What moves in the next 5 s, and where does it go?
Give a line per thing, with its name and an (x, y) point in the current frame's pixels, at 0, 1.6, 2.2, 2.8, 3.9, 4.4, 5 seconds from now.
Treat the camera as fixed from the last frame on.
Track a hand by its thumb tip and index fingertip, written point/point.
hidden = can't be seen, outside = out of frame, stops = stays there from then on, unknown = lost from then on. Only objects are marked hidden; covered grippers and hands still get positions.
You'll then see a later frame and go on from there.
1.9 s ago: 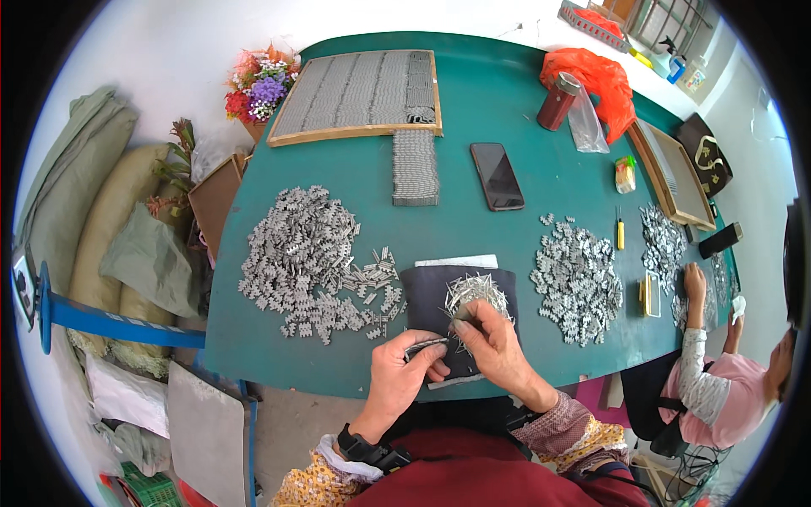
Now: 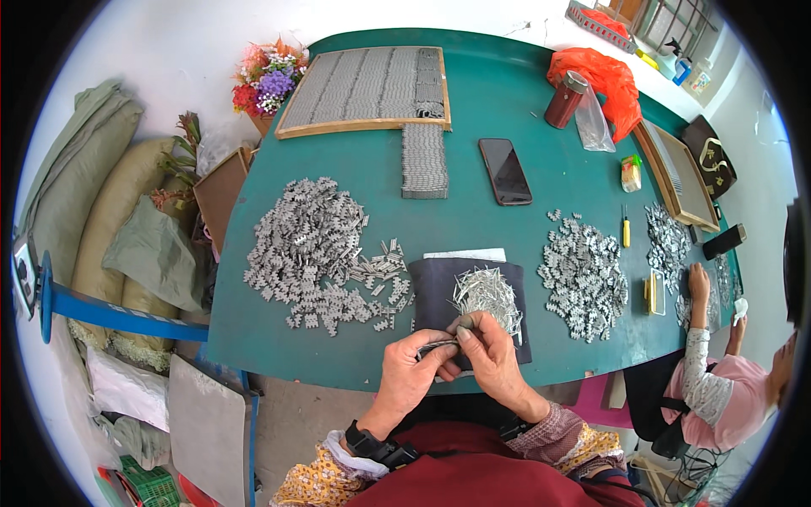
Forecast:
grey metal link watch band: (437, 345) (422, 346) (438, 346) (438, 346) (437, 341) (423, 349) (422, 352)
left hand: (451, 347)/(456, 341) (433, 350)/(436, 347) (452, 349)/(456, 348) (450, 347)/(453, 346) (448, 343)/(453, 341) (435, 352)/(439, 350) (433, 355)/(438, 353)
right hand: (462, 330)/(456, 331) (462, 324)/(466, 317) (450, 332)/(459, 326) (451, 333)/(459, 327) (460, 351)/(452, 330) (458, 304)/(461, 300) (469, 326)/(459, 318)

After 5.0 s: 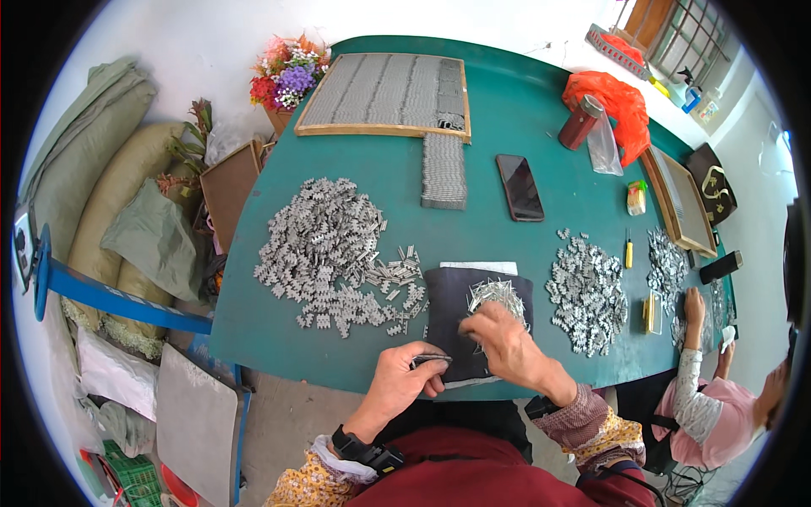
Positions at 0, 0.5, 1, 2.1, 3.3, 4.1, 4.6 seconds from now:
grey metal link watch band: (431, 359) (445, 367) (445, 368) (447, 375) (450, 361) (440, 359) (449, 357)
left hand: (442, 362)/(447, 360) (454, 371)/(457, 370) (454, 373)/(457, 371) (458, 380)/(464, 347) (462, 365)/(466, 357) (455, 362)/(458, 361) (453, 362)/(458, 359)
right hand: (479, 335)/(471, 326) (464, 364)/(456, 354) (463, 364)/(458, 353) (465, 381)/(465, 375) (477, 367)/(465, 347) (471, 370)/(462, 347) (466, 370)/(458, 343)

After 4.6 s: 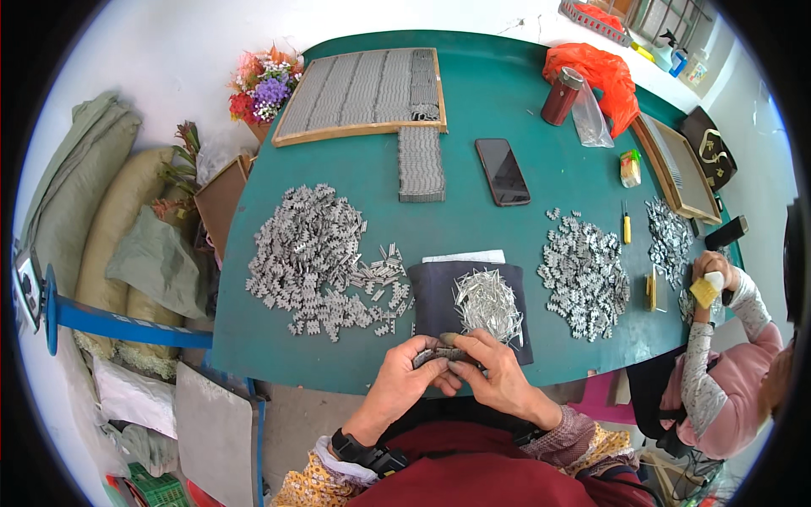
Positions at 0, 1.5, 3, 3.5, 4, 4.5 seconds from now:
grey metal link watch band: (440, 354) (451, 358) (422, 368) (440, 355) (449, 360) (449, 363)
left hand: (444, 359)/(450, 354) (453, 361)/(455, 358) (428, 371)/(432, 369) (448, 359)/(451, 358) (458, 367)/(461, 363) (457, 368)/(460, 367)
right hand: (458, 365)/(447, 339) (466, 360)/(464, 348) (472, 340)/(475, 334) (482, 332)/(479, 322) (472, 351)/(471, 340) (467, 362)/(463, 348)

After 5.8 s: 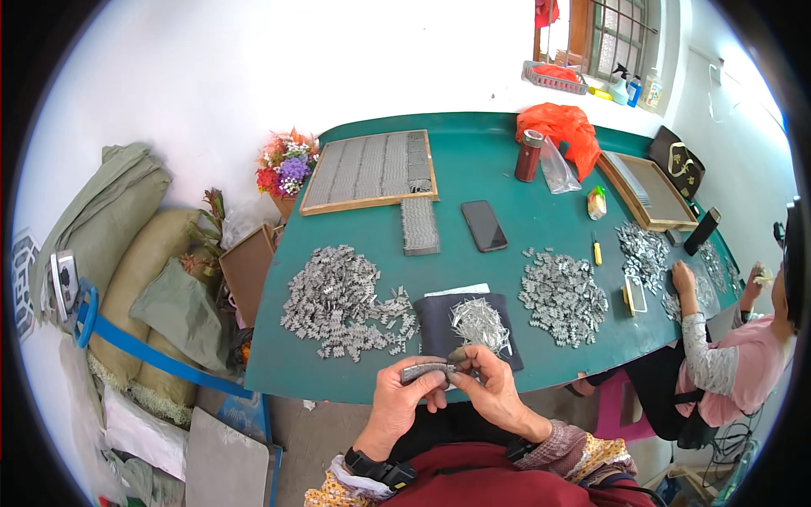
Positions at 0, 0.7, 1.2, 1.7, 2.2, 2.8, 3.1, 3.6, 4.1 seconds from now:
grey metal link watch band: (427, 370) (449, 369) (460, 355) (459, 355) (452, 352) (467, 349) (468, 350) (466, 356) (471, 367)
left hand: (442, 373)/(445, 367) (460, 377)/(464, 365) (474, 374)/(475, 349) (477, 363)/(474, 349) (471, 355)/(470, 349) (469, 362)/(475, 337) (465, 368)/(475, 338) (472, 368)/(476, 349) (478, 371)/(477, 365)
right hand: (454, 376)/(454, 357) (542, 340)/(542, 334) (539, 349)/(537, 342) (505, 349)/(507, 346) (482, 354)/(486, 348) (512, 341)/(516, 337) (527, 341)/(532, 336) (539, 356)/(543, 350) (597, 342)/(600, 339)

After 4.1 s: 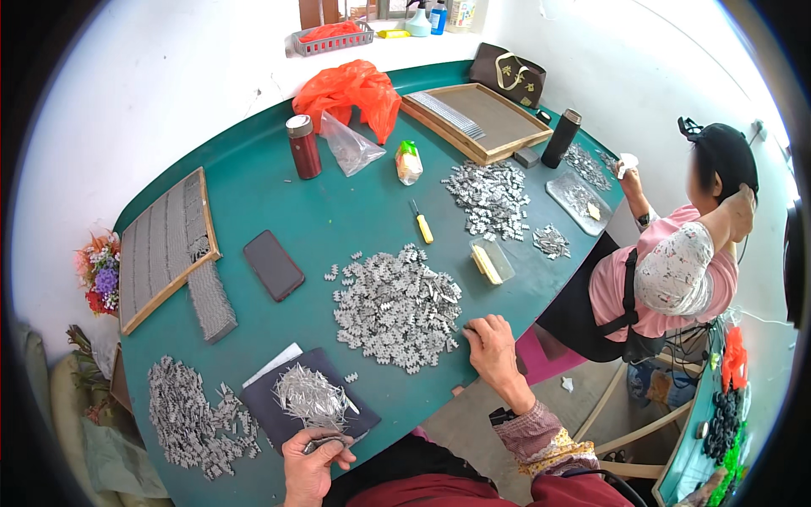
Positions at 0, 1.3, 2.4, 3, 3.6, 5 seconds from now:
grey metal link watch band: (328, 441) (275, 459) (250, 480) (255, 472) (262, 477) (268, 471)
left hand: (337, 443)/(333, 436) (306, 447)/(308, 442) (283, 465)/(285, 465) (294, 457)/(295, 455) (297, 460)/(296, 457) (302, 450)/(299, 444)
right hand: (468, 332)/(471, 328) (324, 441)/(321, 437) (298, 396)/(287, 392) (287, 445)/(282, 440) (293, 452)/(288, 448) (316, 455)/(290, 447)

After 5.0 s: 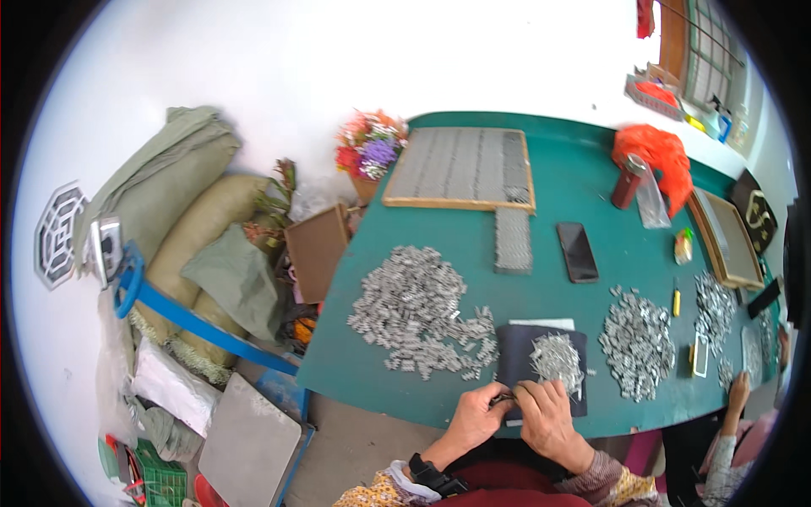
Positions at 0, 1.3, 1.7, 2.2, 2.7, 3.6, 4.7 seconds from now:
grey metal link watch band: (504, 397) (514, 289) (510, 271) stops
left hand: (511, 399)/(511, 393) (501, 304)/(494, 300) (492, 287)/(481, 281) (498, 286)/(481, 275) (491, 284)/(479, 273) (426, 391)/(423, 388) (471, 372)/(476, 363)
right hand: (525, 409)/(519, 390) (529, 297)/(533, 294) (526, 282)/(532, 279) (518, 285)/(533, 282) (526, 286)/(537, 282) (509, 416)/(517, 416) (499, 396)/(504, 394)

